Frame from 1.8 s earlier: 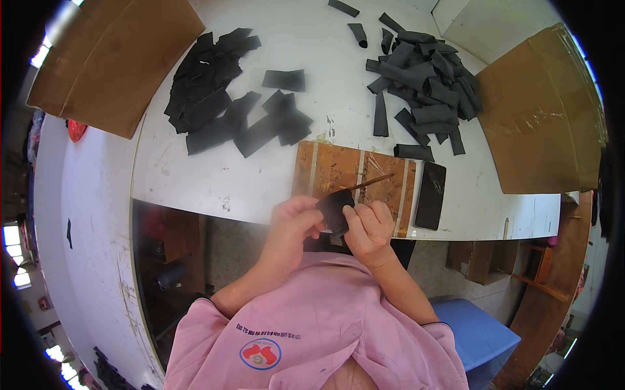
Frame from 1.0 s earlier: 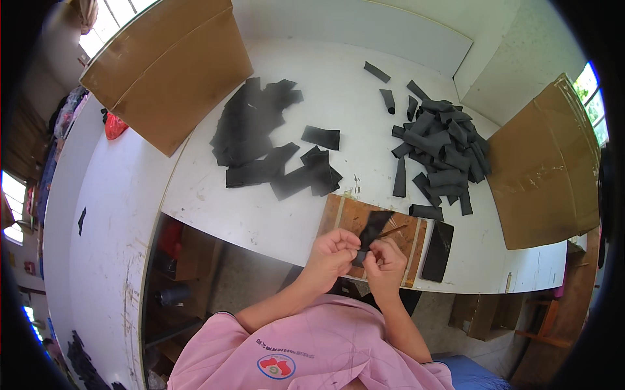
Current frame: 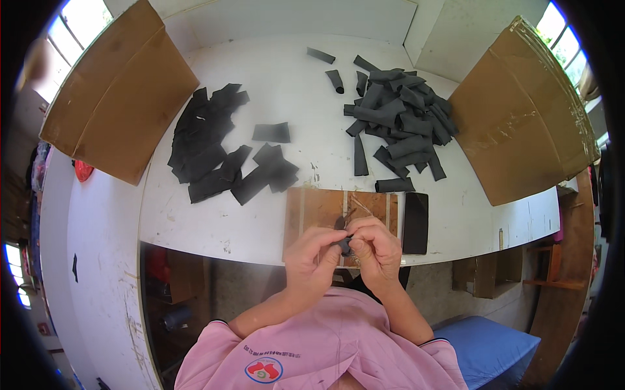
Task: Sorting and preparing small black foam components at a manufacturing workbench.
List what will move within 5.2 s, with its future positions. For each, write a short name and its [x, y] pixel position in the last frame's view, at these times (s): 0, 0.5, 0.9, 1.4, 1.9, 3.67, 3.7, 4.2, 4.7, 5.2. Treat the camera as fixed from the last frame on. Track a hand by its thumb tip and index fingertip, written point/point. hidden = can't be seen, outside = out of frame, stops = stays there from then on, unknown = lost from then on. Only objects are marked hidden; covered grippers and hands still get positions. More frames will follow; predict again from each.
black fabric sleeve piece: [343, 237] [343, 227] [338, 217] [332, 212] [352, 226] [416, 127] stops
black fabric sleeve piece: [271, 133] [271, 133] [271, 133] [271, 133] [271, 133] [275, 135] [275, 136] [305, 205] [355, 246] [357, 247]
left hand: [340, 250]/[345, 232] [328, 211]/[350, 196] [326, 208]/[332, 196] [325, 215]/[324, 210] [359, 225]/[360, 221] [266, 135]/[252, 130] [265, 136]/[253, 132] [278, 208]/[265, 193] [327, 276]/[327, 250] [324, 260]/[331, 257]
right hand: [353, 242]/[355, 242] [364, 205]/[365, 216] [350, 206]/[350, 216] [344, 226]/[361, 217] [349, 230]/[345, 224] [420, 162]/[403, 175] [414, 179]/[399, 191] [325, 263]/[316, 253] [354, 245]/[349, 241] [356, 244]/[349, 242]

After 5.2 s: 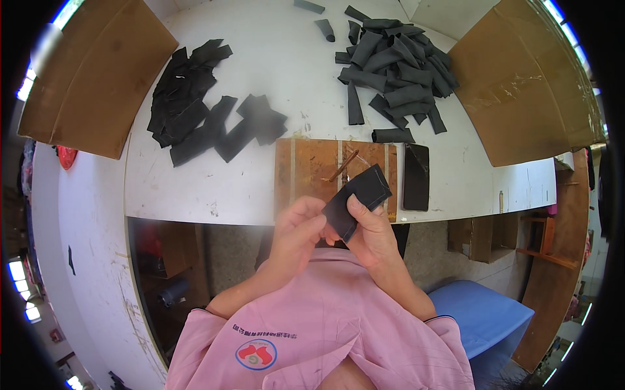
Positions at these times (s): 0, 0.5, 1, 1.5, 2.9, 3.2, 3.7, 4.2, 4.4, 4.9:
black fabric sleeve piece: [356, 200] [350, 199] [314, 190] [322, 193] [353, 199] [354, 183] [347, 198] [363, 182] [344, 154] [349, 171]
left hand: [320, 215]/[327, 211] [321, 210]/[321, 208] [320, 205]/[321, 200] [326, 198]/[325, 196] [336, 213]/[334, 195] [338, 200]/[328, 192] [343, 201]/[345, 182] [344, 170]/[355, 148] [324, 155]/[341, 137] [337, 171]/[338, 145]
right hand: [356, 195]/[347, 194] [334, 209]/[333, 205] [331, 210]/[334, 203] [333, 202]/[336, 193] [358, 204]/[359, 208] [351, 199]/[354, 202] [353, 191]/[361, 189] [370, 155]/[367, 166] [359, 145]/[356, 161] [351, 153]/[351, 166]

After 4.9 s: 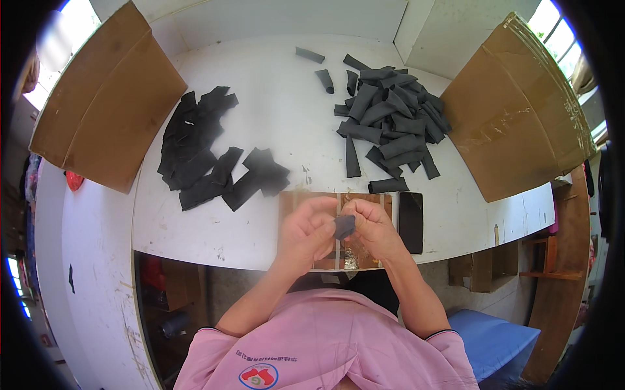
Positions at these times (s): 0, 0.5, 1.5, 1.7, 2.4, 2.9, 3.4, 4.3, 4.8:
black fabric sleeve piece: [344, 226] [342, 218] [345, 219] [329, 218] [335, 224] [343, 218] [347, 217] [328, 216] [352, 204]
left hand: [334, 226]/[335, 202] [331, 216]/[333, 193] [339, 223]/[339, 215] [330, 221]/[324, 221] [327, 224]/[324, 222] [353, 225]/[353, 213] [361, 225]/[357, 220] [319, 209]/[326, 208] [313, 209]/[316, 209]
right hand: [347, 209]/[346, 220] [347, 198]/[348, 210] [350, 213]/[351, 210] [341, 225]/[352, 218] [331, 231]/[338, 223] [338, 229]/[345, 215] [338, 224]/[338, 221] [329, 230]/[345, 229] [339, 223]/[356, 216]

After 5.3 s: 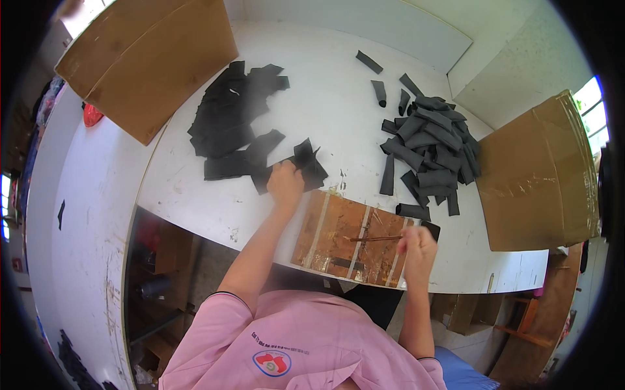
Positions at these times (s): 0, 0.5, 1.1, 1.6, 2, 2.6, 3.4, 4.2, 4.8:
black fabric sleeve piece: [272, 175] [318, 213] [329, 207] [317, 221] [306, 219] [322, 229] [342, 255] [395, 234] [374, 236]
left hand: [298, 172]/[290, 172] [303, 204]/[301, 203] [311, 230]/[312, 220] [316, 241]/[316, 238] [313, 236]/[311, 226] [315, 230]/[317, 217] [327, 263]/[334, 255] [381, 219]/[392, 207] [362, 229]/[366, 217]
right hand: [412, 229]/[403, 233] [331, 228]/[324, 223] [335, 206]/[327, 204] [323, 245]/[330, 238] [332, 238]/[330, 234] [337, 225]/[326, 217] [346, 221]/[345, 225] [402, 218]/[396, 227] [373, 220]/[369, 230]

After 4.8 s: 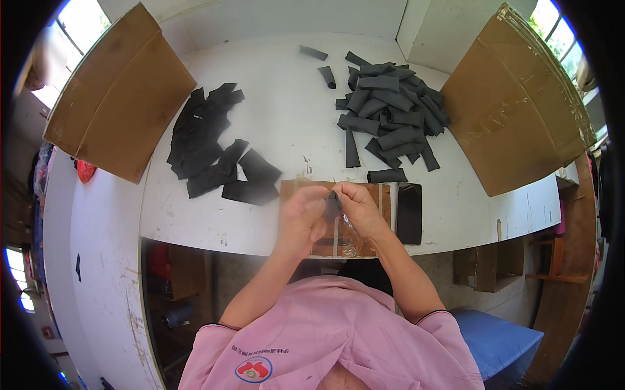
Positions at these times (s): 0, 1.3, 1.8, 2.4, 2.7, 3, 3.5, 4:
black fabric sleeve piece: [333, 205] [325, 194] [339, 206] [319, 194] [320, 195] [326, 200] [325, 199] [330, 192]
left hand: [322, 202]/[324, 189] [342, 203]/[346, 192] [349, 215]/[349, 212] [295, 183]/[307, 182] [300, 182]/[309, 183] [316, 192]/[318, 191] [318, 189]/[320, 185] [337, 194]/[341, 190]
right hand: [332, 191]/[332, 202] [338, 207]/[341, 201] [331, 217]/[332, 209] [326, 211]/[341, 210] [327, 211]/[340, 212] [325, 213]/[334, 214] [325, 216]/[339, 216] [334, 211]/[343, 212]

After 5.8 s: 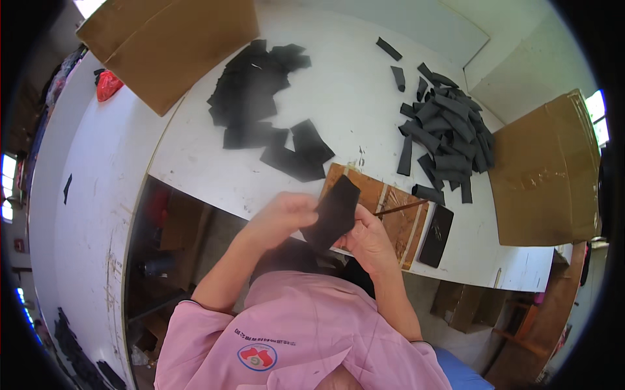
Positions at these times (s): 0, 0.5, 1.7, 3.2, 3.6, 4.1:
black fabric sleeve piece: [332, 214] [355, 238] [355, 230] [359, 231] [353, 207] [352, 226]
left hand: [312, 205]/[311, 208] [337, 240]/[338, 243] [339, 231]/[340, 229] [338, 234]/[339, 231] [343, 229]/[343, 226] [344, 227]/[346, 216]
right hand: [349, 224]/[341, 215] [348, 238]/[354, 233] [357, 239]/[367, 232] [358, 235]/[360, 231] [355, 233]/[357, 226] [359, 233]/[355, 237]

